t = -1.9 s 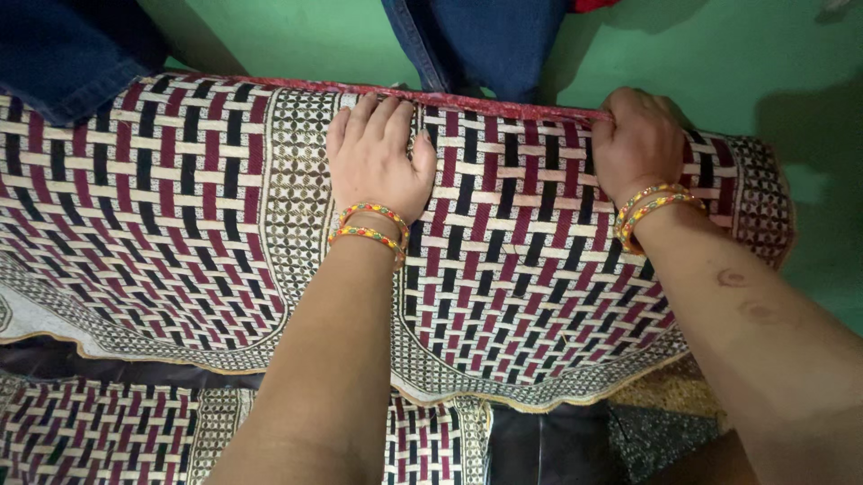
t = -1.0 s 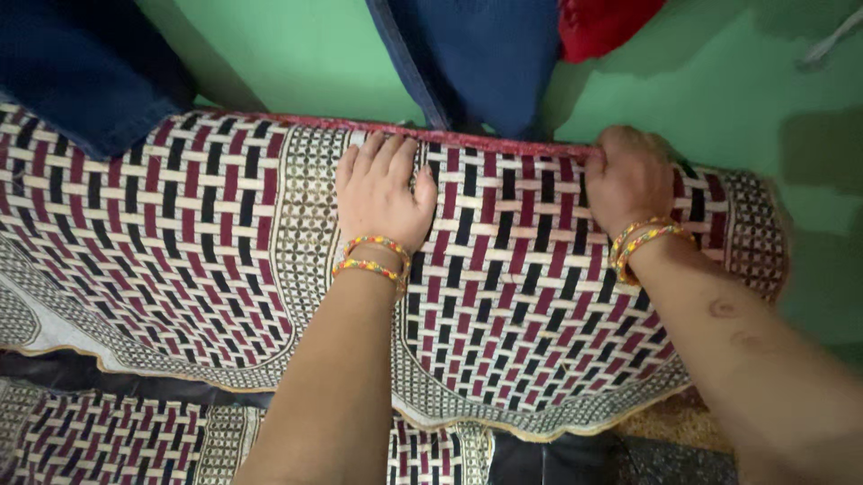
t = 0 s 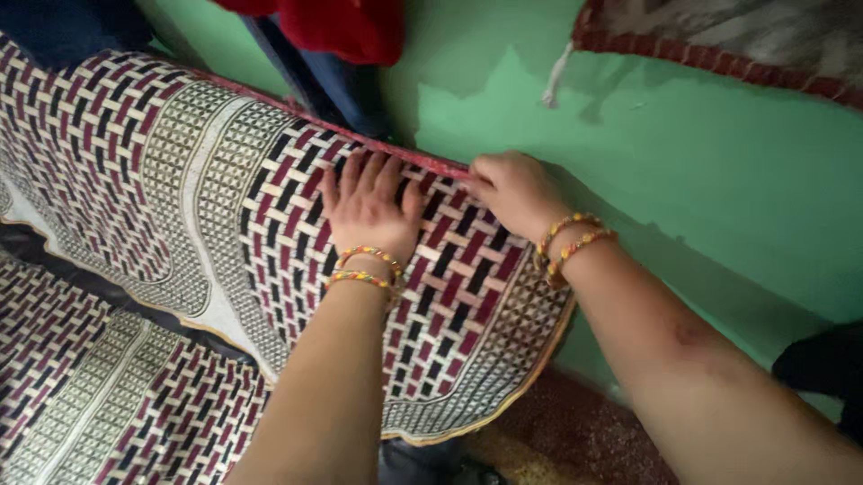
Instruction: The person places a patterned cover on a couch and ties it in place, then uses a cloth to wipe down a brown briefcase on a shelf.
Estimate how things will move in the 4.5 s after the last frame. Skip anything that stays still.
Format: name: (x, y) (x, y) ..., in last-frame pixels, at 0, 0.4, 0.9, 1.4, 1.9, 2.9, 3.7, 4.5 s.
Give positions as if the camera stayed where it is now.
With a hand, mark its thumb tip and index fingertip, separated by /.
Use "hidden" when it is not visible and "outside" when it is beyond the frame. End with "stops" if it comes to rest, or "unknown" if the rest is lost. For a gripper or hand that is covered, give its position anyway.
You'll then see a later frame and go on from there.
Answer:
patterned backrest cover with gold trim: (216, 202) (242, 188) (213, 191) (263, 204) (285, 243) (297, 337) (343, 412) (306, 416)
red cloth tie cord: (438, 164) (489, 171) (488, 168) (483, 171) (487, 179) (500, 164) (494, 172) hidden
left hand: (413, 184)/(394, 153) (416, 179)/(402, 150) (413, 179)/(401, 150) (423, 184)/(409, 152) (419, 188)/(405, 159) (432, 229)/(436, 197) (580, 339)/(559, 297) (564, 325)/(565, 298)
right hand: (462, 183)/(482, 188) (533, 195)/(540, 200) (532, 187)/(540, 194) (531, 192)/(533, 200) (529, 196)/(535, 203) (528, 167)/(539, 157) (520, 184)/(524, 166) (524, 192)/(530, 171)

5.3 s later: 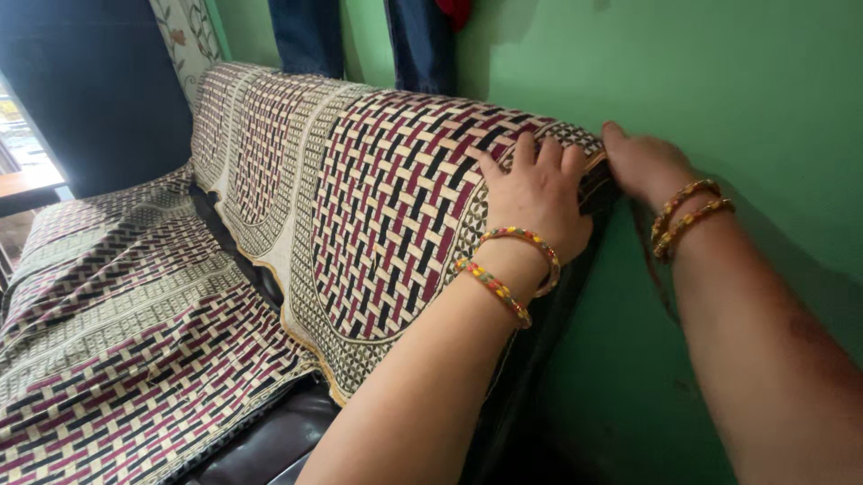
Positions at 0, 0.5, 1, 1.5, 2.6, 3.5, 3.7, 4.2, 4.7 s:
patterned seat cover: (121, 296) (121, 296) (121, 296) (121, 296) (124, 314) (89, 347) (87, 344) (106, 329) (122, 324)
red cloth tie cord: (650, 263) (609, 298) (574, 345) (578, 348) (534, 350) (537, 365) (539, 367) (533, 373) (536, 373)
black tie string: hidden hidden hidden hidden (376, 425) (489, 474) (464, 454) (412, 413) (372, 381)
left hand: (583, 216)/(572, 156) (585, 217)/(568, 156) (583, 215)/(570, 152) (556, 217)/(543, 160) (335, 373)/(334, 374) (502, 421)/(500, 458) (465, 475)/(498, 445) (312, 322)/(306, 315) (318, 358)/(315, 366)
right hand: (609, 127)/(619, 140) (604, 256)/(603, 253) (579, 350)/(578, 345) (578, 341)/(579, 352) (428, 360)/(441, 360) (406, 400)/(413, 419) (405, 402)/(406, 415) (403, 403)/(410, 421) (406, 407)/(416, 417)

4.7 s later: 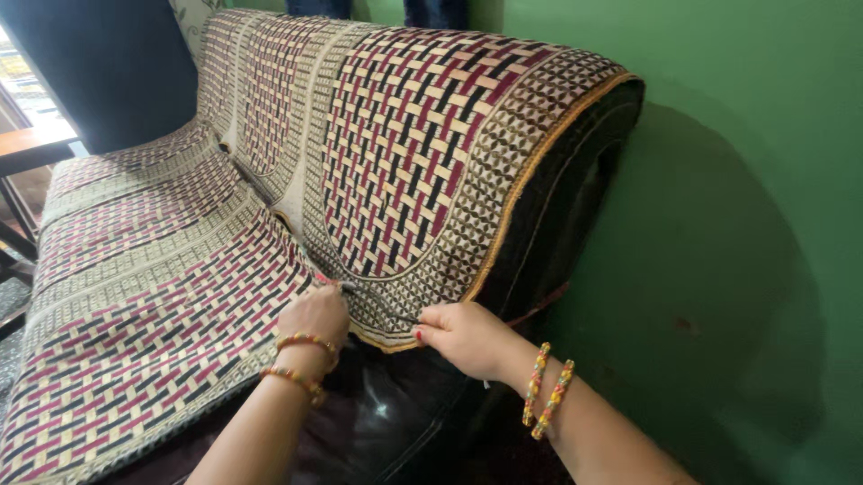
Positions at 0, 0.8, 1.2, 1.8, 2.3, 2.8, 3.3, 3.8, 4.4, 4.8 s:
patterned seat cover: (148, 249) (165, 255) (127, 255) (165, 274) (181, 274) stops
red cloth tie cord: (542, 304) (551, 305) (554, 299) (554, 325) (564, 318) (565, 338) (573, 327) (553, 289) (565, 325) (550, 327)
black tie string: (384, 309) (421, 345) (369, 303) (455, 367) (442, 363) (429, 359) (438, 355) (498, 334) (571, 308) (557, 307)
left hand: (332, 294)/(329, 302) (363, 325)/(355, 336) (257, 269)/(243, 289) (426, 353)/(413, 360) (475, 373)/(479, 339) (490, 404)/(518, 349) (567, 342)/(572, 355) (532, 297)/(537, 305) (582, 351)/(554, 355) (547, 336)/(529, 348)
right hand: (417, 332)/(426, 344) (452, 374)/(469, 378) (450, 344)/(463, 348) (478, 390)/(495, 395) (494, 390)/(502, 396) (513, 411)/(523, 419) (532, 435)/(536, 438) (613, 417)/(608, 418) (580, 297)/(575, 285) (573, 281)/(567, 277)

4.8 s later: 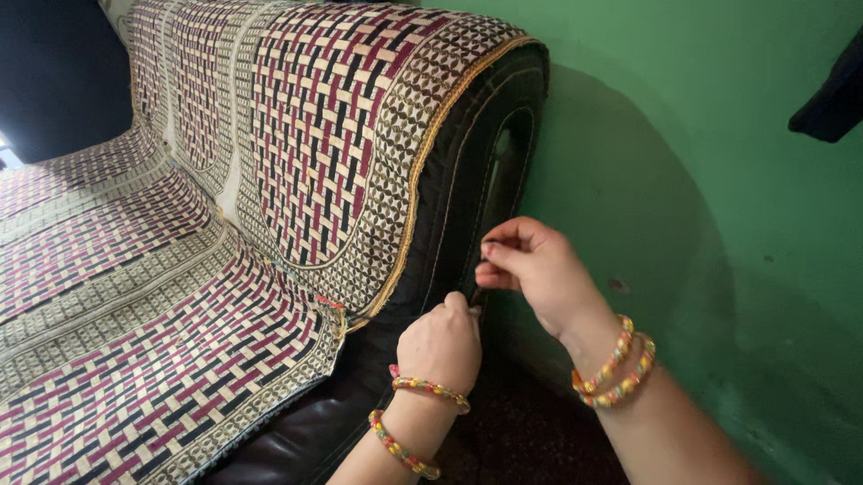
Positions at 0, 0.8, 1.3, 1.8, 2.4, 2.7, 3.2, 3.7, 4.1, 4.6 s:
red cloth tie cord: (476, 296) (488, 289) (488, 289) (489, 284) (487, 304) (496, 296) (482, 299) (472, 280) (472, 282) (477, 286)
black tie string: (480, 276) (463, 339) (492, 327) (554, 292) (471, 331) hidden hidden hidden (469, 306) (494, 311)
left hand: (474, 305)/(458, 319) (464, 308)/(456, 334) (475, 303)/(469, 331) (482, 291)/(469, 323) (443, 351)/(434, 345) (500, 336)/(493, 335) (480, 265)/(479, 298) (447, 291)/(428, 310) (456, 300)/(436, 320) (473, 306)/(450, 332)
right hand: (491, 249)/(486, 246) (487, 306)/(475, 304) (520, 304)/(506, 307) (584, 286)/(565, 295) (482, 331)/(496, 316) (488, 354)/(487, 350) (502, 322)/(497, 319) (496, 297)/(495, 303) (503, 315)/(502, 317) (514, 319)/(529, 321)

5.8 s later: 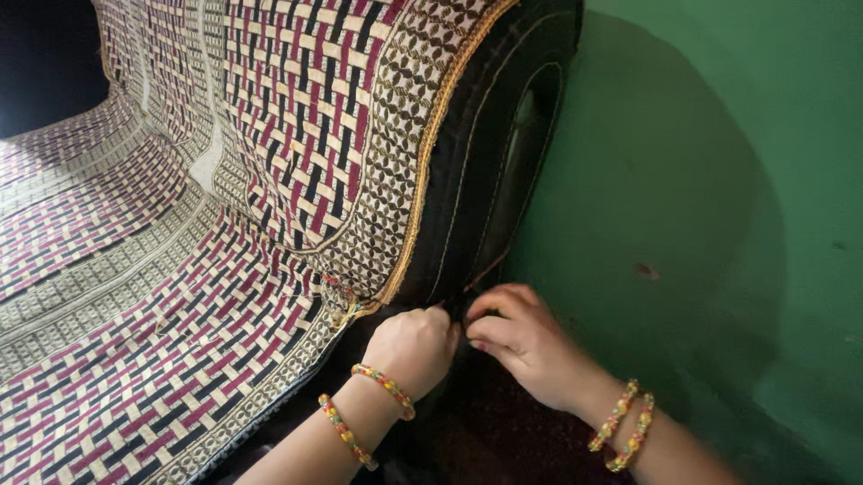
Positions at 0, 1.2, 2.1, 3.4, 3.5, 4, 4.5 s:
red cloth tie cord: (479, 279) (488, 269) (506, 308) (466, 359) (471, 357) (479, 352) (487, 354)
black tie string: (458, 310) (441, 299) hidden hidden hidden hidden hidden
left hand: (459, 325)/(435, 335) (433, 312)/(409, 330) (474, 328)/(465, 310) (433, 319)/(440, 295) (434, 313)/(441, 289) (439, 304)/(460, 284) (434, 309)/(436, 296)
right hand: (477, 344)/(475, 334) (456, 312)/(452, 311) (462, 323)/(450, 311) (461, 312)/(456, 296) (457, 310)/(453, 298) (465, 319)/(455, 313) (471, 319)/(460, 311)

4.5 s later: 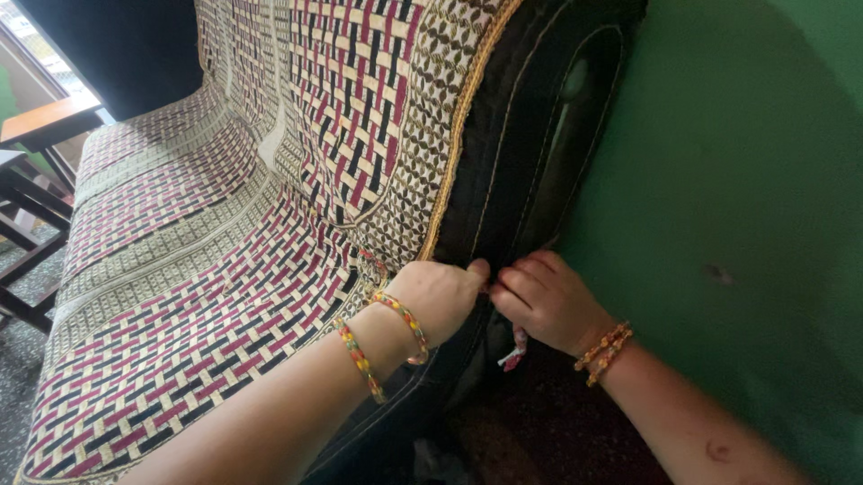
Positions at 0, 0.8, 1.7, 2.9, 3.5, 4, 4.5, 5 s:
patterned backrest cover with gold trim: (286, 81) (286, 81) (286, 81) (276, 68) (290, 62) (282, 69) stops
red cloth tie cord: (518, 339) (533, 272) (464, 359) hidden hidden hidden hidden hidden
left hand: (467, 289)/(470, 277) (455, 297)/(455, 284) (394, 274)/(382, 269) (400, 181)/(361, 46) (473, 66)/outside (514, 67)/outside (506, 146)/(422, 49) (510, 145)/(425, 53)
right hand: (504, 302)/(492, 292) (556, 272)/(547, 262) (420, 264)/(424, 255) outside outside (627, 54)/(633, 65) (622, 59)/(626, 60) (608, 76)/(616, 69)

